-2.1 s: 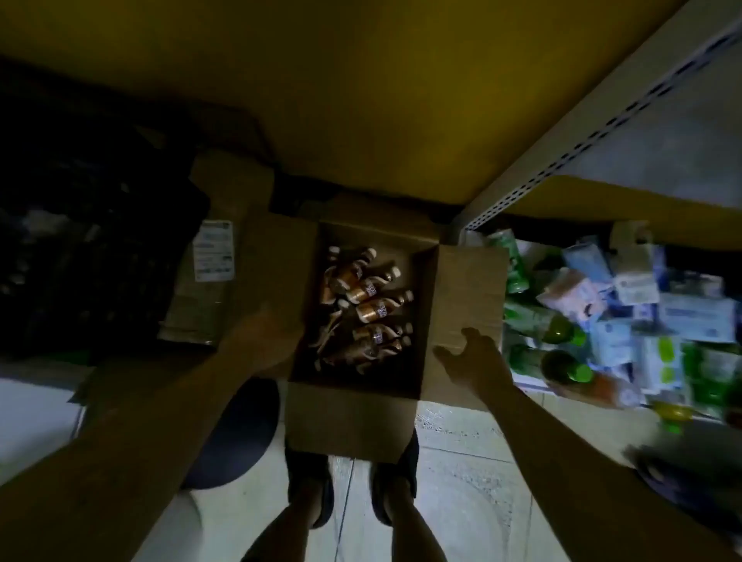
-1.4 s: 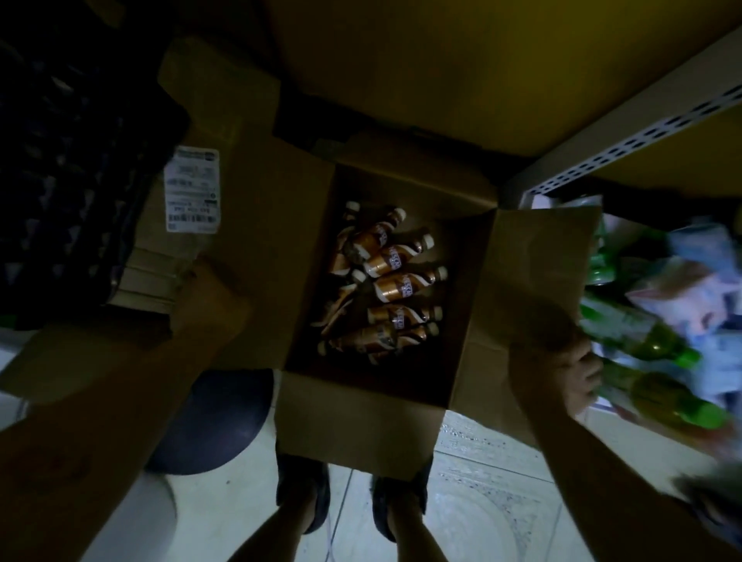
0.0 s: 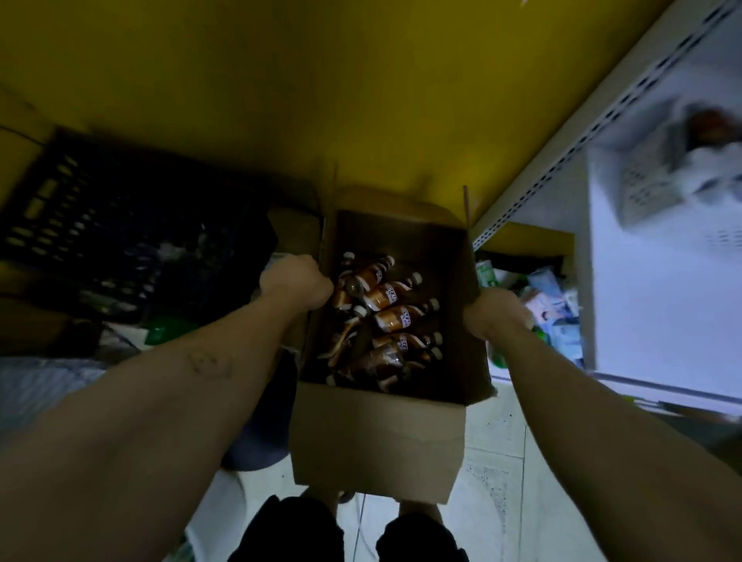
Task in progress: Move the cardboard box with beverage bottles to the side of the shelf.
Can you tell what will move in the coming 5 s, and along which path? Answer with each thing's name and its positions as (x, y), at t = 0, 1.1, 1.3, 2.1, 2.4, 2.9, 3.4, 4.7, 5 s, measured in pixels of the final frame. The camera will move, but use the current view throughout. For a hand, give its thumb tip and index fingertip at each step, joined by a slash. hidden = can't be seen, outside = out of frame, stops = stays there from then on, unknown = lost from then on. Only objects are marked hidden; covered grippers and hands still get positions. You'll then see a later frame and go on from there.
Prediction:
open cardboard box: (392, 342) hidden hidden hidden hidden hidden hidden outside outside

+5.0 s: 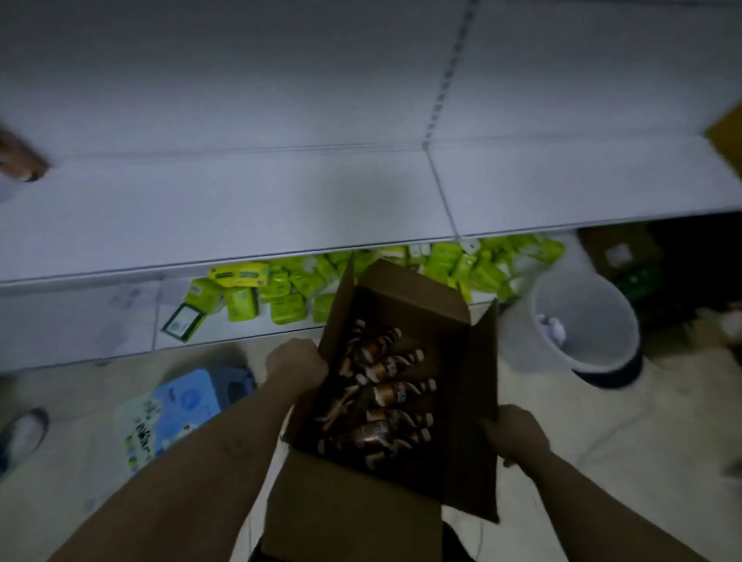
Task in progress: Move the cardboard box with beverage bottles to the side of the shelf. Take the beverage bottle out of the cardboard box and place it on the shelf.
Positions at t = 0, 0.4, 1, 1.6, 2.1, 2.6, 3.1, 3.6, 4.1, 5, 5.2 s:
open cardboard box: (388, 411) (393, 439) (406, 448) (387, 435) (389, 430) stops
brown Nescafe bottle: (341, 404) (341, 404) (341, 404) (341, 404) (341, 404) (341, 404) (341, 404) (386, 399) (384, 399) (286, 322) (254, 273)
brown Nescafe bottle: (362, 437) (362, 437) (362, 437) (362, 437) (362, 437) (362, 437) (362, 437) (375, 405) (368, 406) (302, 356) (278, 304)
left hand: (320, 358)/(306, 356) (388, 366)/(373, 359) (412, 370)/(398, 368) (391, 371)/(377, 372) (361, 378)/(365, 372) (350, 394)/(361, 385) (366, 407)/(369, 401) (369, 406)/(383, 389) (372, 408)/(386, 391) (322, 337)/(334, 303) (297, 291)/(299, 252)
right hand: (479, 417)/(489, 433) (510, 504)/(505, 518) (469, 499)/(463, 507) (415, 516)/(407, 530) (363, 508)/(374, 529) (348, 440)/(367, 449) (359, 421)/(370, 426) (361, 420)/(375, 415) (363, 429)/(382, 424) (333, 339)/(357, 348) (301, 292)/(327, 292)

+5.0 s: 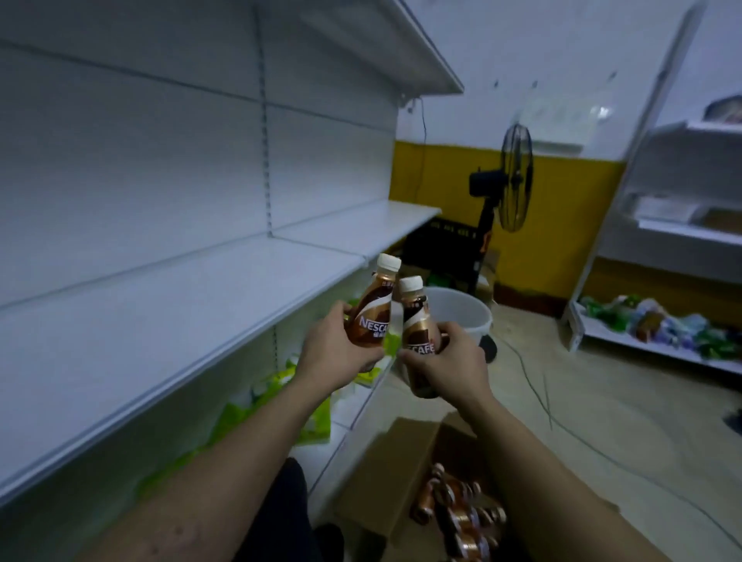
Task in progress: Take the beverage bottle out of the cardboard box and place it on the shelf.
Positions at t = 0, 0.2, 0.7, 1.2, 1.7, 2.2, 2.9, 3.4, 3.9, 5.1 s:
brown Nescafe bottle: (373, 307) (314, 254) outside outside outside outside outside stops
brown Nescafe bottle: (419, 338) (358, 286) (58, 249) outside outside outside outside stops
left hand: (388, 354)/(361, 318) (333, 303)/(299, 266) (22, 293)/outside outside outside outside outside (224, 325)/(203, 291) (467, 437)/(455, 410) outside/(457, 551)
right hand: (397, 352)/(424, 335) (335, 306)/(361, 285) (25, 277)/(55, 246) outside outside outside outside (222, 328)/(247, 272) (475, 434)/(491, 406) outside

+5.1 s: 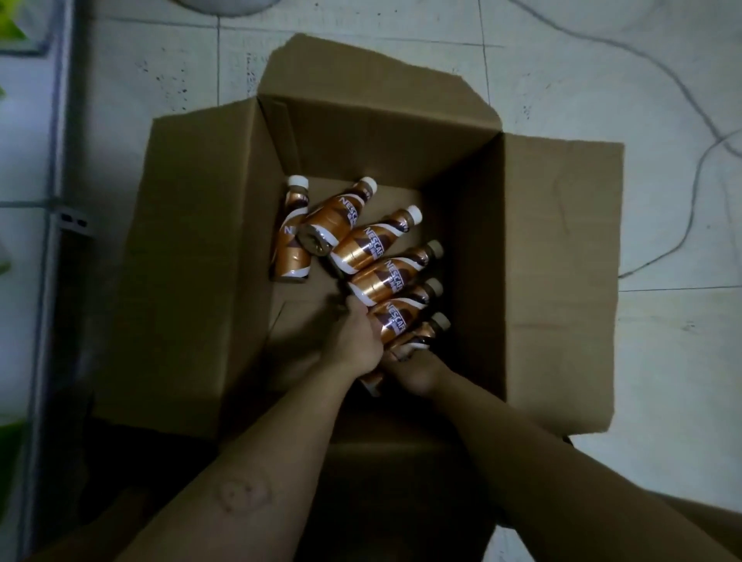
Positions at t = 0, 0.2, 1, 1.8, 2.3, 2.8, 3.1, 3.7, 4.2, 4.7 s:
brown Nescafe bottle: (400, 313) (394, 312) (347, 245) hidden hidden hidden hidden hidden hidden hidden
brown Nescafe bottle: (408, 348) (406, 350) (425, 328) hidden hidden hidden hidden hidden hidden hidden
left hand: (378, 322)/(361, 301) (389, 340)/(368, 317) (371, 259)/(353, 232) unknown
right hand: (378, 355)/(382, 358) (379, 362)/(389, 356) (368, 358)/(365, 307) unknown

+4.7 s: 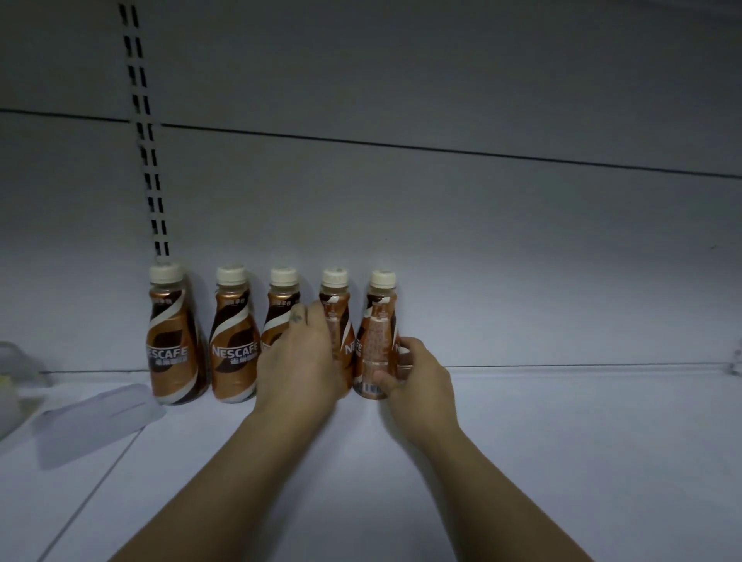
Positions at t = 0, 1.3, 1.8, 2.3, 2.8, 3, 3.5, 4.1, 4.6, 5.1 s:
left hand: (348, 356)/(324, 304) outside unknown
right hand: (372, 372)/(387, 343) outside unknown

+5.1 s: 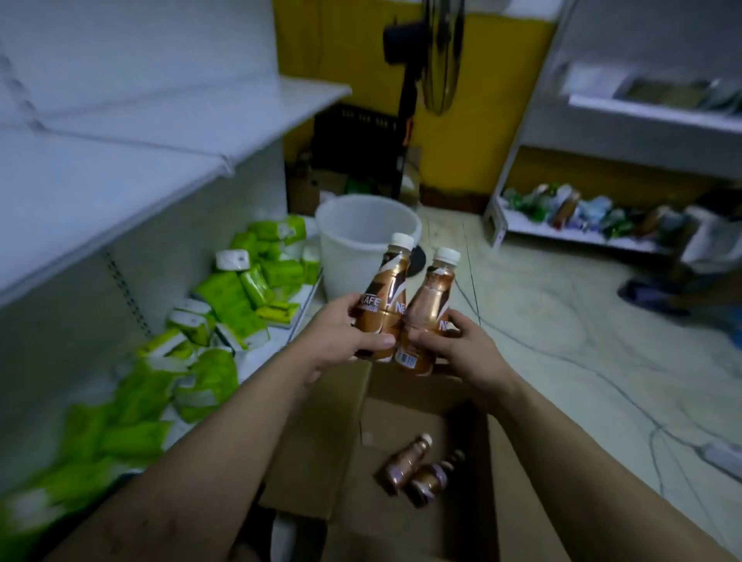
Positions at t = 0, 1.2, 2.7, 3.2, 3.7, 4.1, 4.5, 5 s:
brown Nescafe bottle: (434, 480) (434, 480) (434, 480) (434, 480) (434, 480) (434, 480) (434, 480) (424, 468)
brown Nescafe bottle: (425, 313) outside hidden outside outside outside hidden hidden

